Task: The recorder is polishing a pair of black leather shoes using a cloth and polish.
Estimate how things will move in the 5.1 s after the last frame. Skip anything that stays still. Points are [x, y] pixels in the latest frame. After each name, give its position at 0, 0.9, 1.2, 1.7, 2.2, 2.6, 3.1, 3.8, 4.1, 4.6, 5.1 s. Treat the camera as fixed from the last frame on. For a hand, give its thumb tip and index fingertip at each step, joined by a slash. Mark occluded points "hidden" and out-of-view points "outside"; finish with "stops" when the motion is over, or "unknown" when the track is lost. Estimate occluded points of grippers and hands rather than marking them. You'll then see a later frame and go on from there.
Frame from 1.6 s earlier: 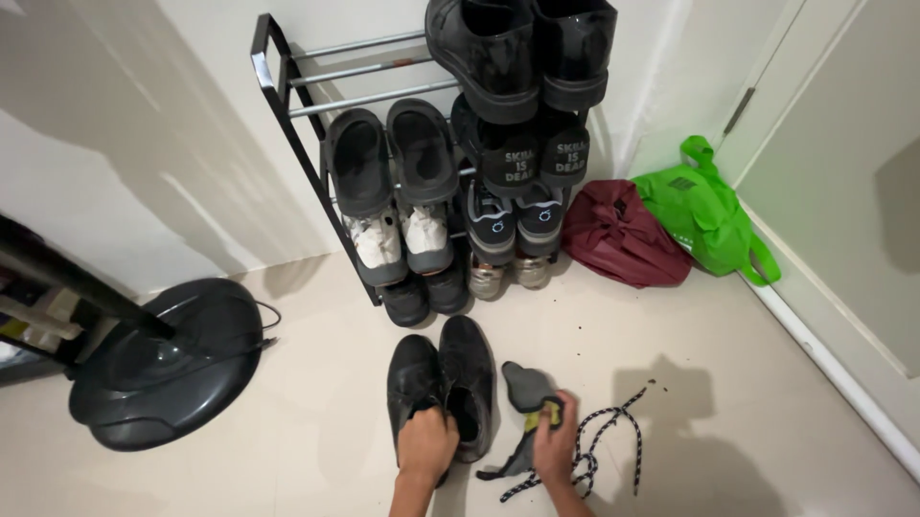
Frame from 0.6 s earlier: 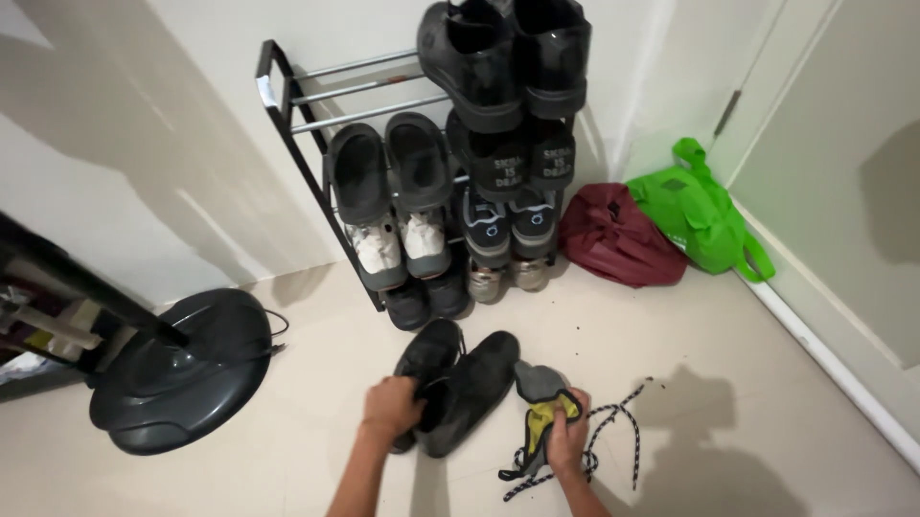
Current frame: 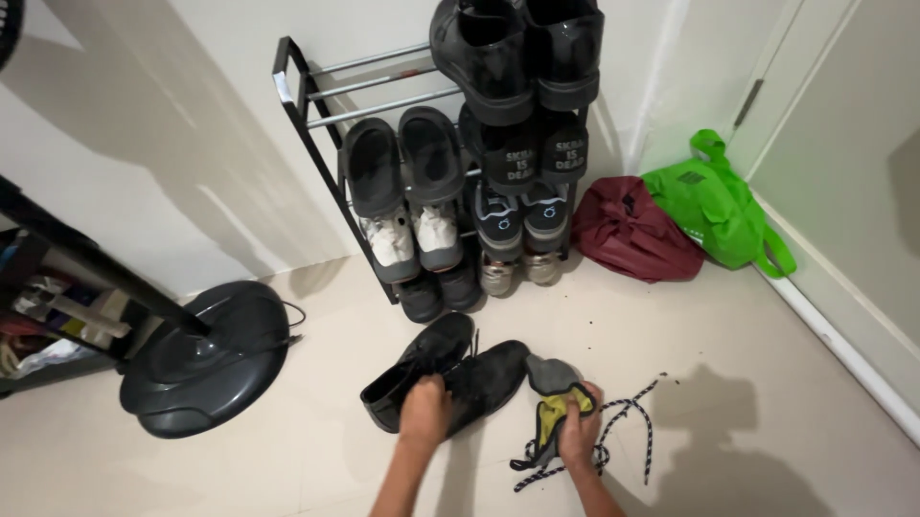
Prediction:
black leather lace-up shoe: [477, 388] [486, 387] [485, 385] [482, 398] [479, 398] [486, 374] [485, 366] stops
gray and yellow cloth: [558, 408] [559, 405] [560, 402] [558, 402] [556, 403] [556, 402] [575, 380] [511, 329] [528, 316] [526, 356] [517, 324]
left hand: [450, 393]/[440, 391] [496, 427]/[478, 405] [489, 417]/[473, 410] [501, 459]/[480, 428] [504, 483]/[469, 434] [485, 409]/[465, 359] [482, 389]/[470, 342] stops
right hand: [572, 396]/[578, 383] [573, 394]/[579, 375] [573, 394]/[579, 375] [571, 397]/[578, 378] [569, 397]/[576, 380] [568, 393]/[576, 377] [599, 377]/[596, 376] [506, 336]/[504, 316] [527, 321]/[537, 306] [522, 382]/[513, 351] [506, 329]/[508, 304]

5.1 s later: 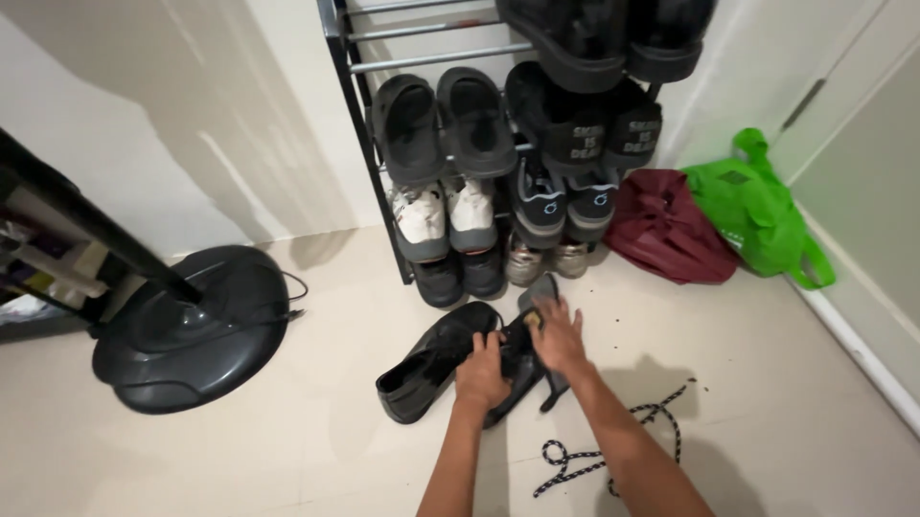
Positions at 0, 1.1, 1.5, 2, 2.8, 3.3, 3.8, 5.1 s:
gray and yellow cloth: [540, 319] [555, 386] [528, 393] [525, 397] [534, 313] [545, 318] [540, 314] [557, 333]
left hand: [506, 384]/[501, 339] [512, 368]/[503, 337] [505, 354]/[503, 333] stops
right hand: [529, 324]/[532, 297] [561, 376]/[560, 359] [511, 405]/[515, 373] [525, 407]/[521, 366] [533, 319]/[539, 302] [542, 329]/[539, 310] [537, 330]/[532, 302] [550, 354]/[557, 315]

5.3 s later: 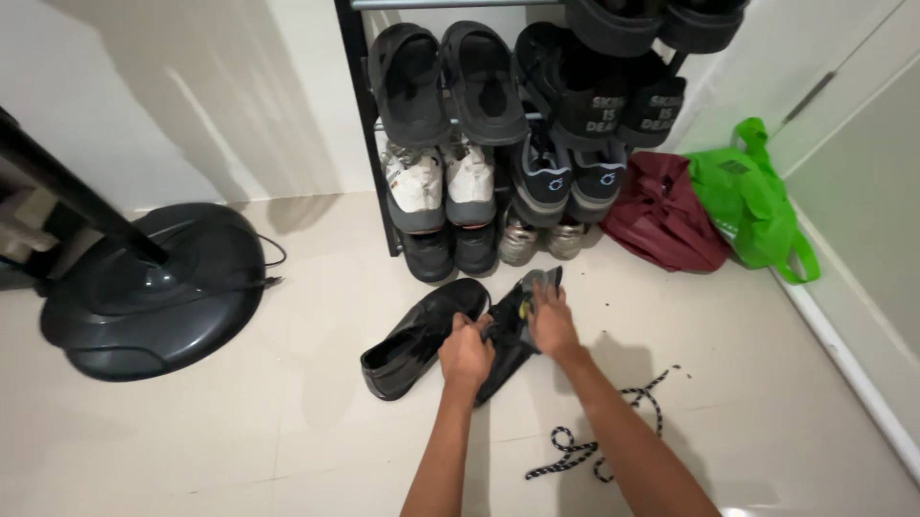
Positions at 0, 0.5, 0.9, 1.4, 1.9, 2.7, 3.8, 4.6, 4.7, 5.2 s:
gray and yellow cloth: [535, 299] [527, 298] [542, 322] [539, 293] [547, 332] [565, 304] [538, 308] [530, 342] [528, 345] [592, 303]
left hand: [488, 342]/[490, 319] [487, 343]/[490, 320] [489, 343]/[491, 320] [489, 343]/[492, 319] [492, 343]/[494, 320] [494, 401]/[514, 347] [506, 417]/[529, 371] [510, 423]/[526, 402] [510, 422]/[525, 403] [504, 421]/[533, 385]
right hand: [531, 315]/[537, 280] [521, 321]/[509, 294] [528, 354]/[526, 320] [528, 306]/[536, 277] [551, 351]/[539, 312] [573, 292]/[568, 288] [546, 342]/[532, 311] [503, 390]/[491, 369] [500, 400]/[483, 376] [593, 319]/[582, 291]

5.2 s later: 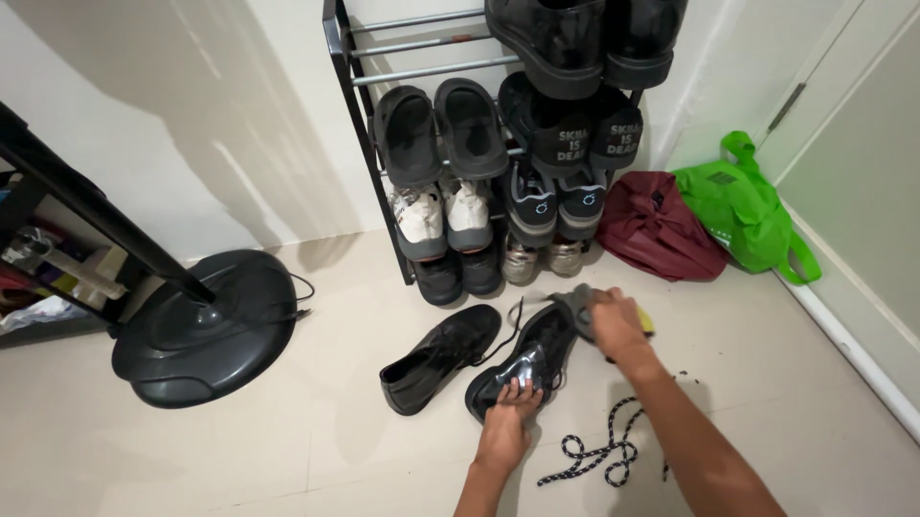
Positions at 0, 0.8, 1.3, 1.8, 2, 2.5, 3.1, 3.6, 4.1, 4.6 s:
black leather lace-up shoe: [526, 363] [528, 364] [527, 365] [526, 366] [522, 366] [529, 361] [524, 361] [522, 356] [541, 364] [551, 362]
gray and yellow cloth: [592, 312] [516, 365] [560, 314] [561, 303] [545, 321] [595, 328] [572, 319] [564, 368] [605, 350] [628, 333]
left hand: [516, 428]/[541, 392] [516, 427]/[531, 412] [514, 427]/[539, 391] [515, 426]/[539, 393] [514, 424]/[538, 392] [517, 425]/[540, 390] [514, 423]/[539, 391] [509, 412]/[531, 381] [510, 392]/[523, 347] [525, 379]/[528, 341]
right hand: [594, 327]/[582, 302] [501, 395]/[482, 378] [569, 320]/[568, 301] [560, 309]/[554, 282] [534, 338]/[519, 320] [589, 306]/[587, 290] [568, 316]/[562, 293] [565, 350]/[568, 348] [628, 325]/[620, 325] [638, 324]/[640, 307]

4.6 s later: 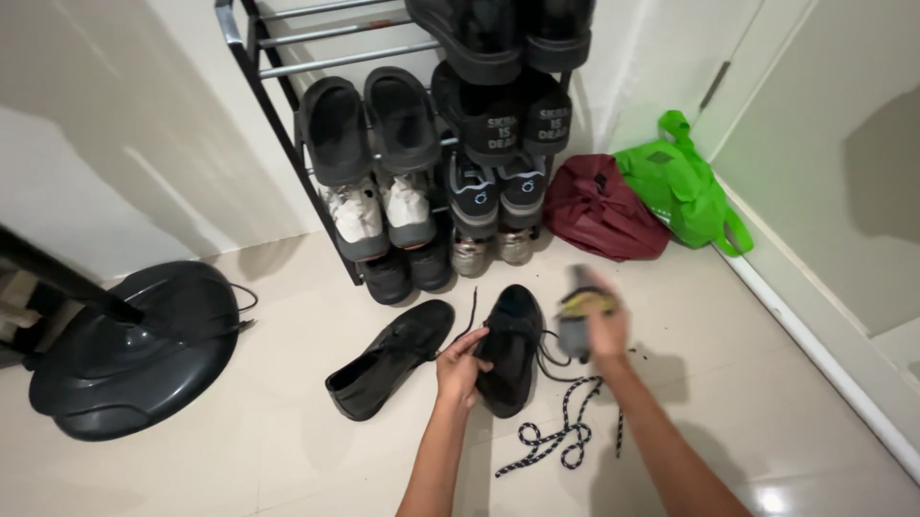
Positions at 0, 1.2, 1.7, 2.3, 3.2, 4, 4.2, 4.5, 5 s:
black leather lace-up shoe: [509, 349] [508, 339] [538, 370] [490, 341] [510, 352] [508, 354] [508, 352] [492, 355] [479, 340]
gray and yellow cloth: [581, 313] [562, 380] [593, 395] [562, 380] [559, 380] [593, 344] [577, 299] [512, 300] [511, 389]
left hand: [484, 368]/[485, 330] [498, 390]/[485, 386] [535, 336]/[510, 349] [457, 281]/[445, 302] [490, 307]/[474, 313] [487, 307]/[470, 310] [485, 305]/[472, 314] [471, 302]/[462, 310] [445, 298]/[436, 305]
right hand: [589, 303]/[590, 286] [564, 395]/[564, 381] [564, 396]/[568, 384] [566, 396]/[570, 385] [565, 397]/[569, 385] [604, 339]/[604, 314] [580, 305]/[583, 267] [499, 343]/[496, 308] [511, 411]/[515, 393]

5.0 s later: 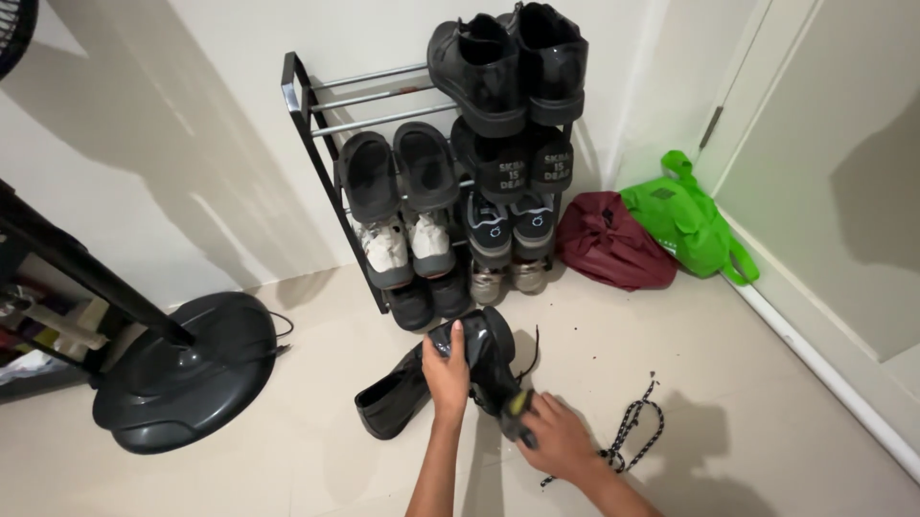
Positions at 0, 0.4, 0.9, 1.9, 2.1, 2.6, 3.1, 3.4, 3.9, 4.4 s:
black leather lace-up shoe: [489, 365] [487, 371] [491, 391] [497, 402] [507, 401] [524, 361] [503, 384] stops
gray and yellow cloth: [520, 414] [579, 388] [499, 358] [517, 361] [558, 414] [565, 320] [554, 347] [530, 345] [529, 335] [528, 349]
left hand: [457, 324]/[449, 332] [454, 327]/[452, 336] [465, 347]/[464, 342] [490, 382]/[483, 382] [502, 382]/[492, 383] [534, 357]/[510, 366] [480, 431]/[481, 424] [509, 449]/[484, 432] [511, 442]/[501, 434] [511, 439]/[506, 438]
right hand: [521, 435]/[524, 417] [586, 383]/[573, 368] [494, 340]/[483, 329] [511, 369]/[496, 359] [530, 390]/[520, 391] [576, 298]/[564, 297] [547, 324]/[556, 316] [525, 342]/[529, 328] [519, 328]/[521, 319] [525, 362]/[525, 344]

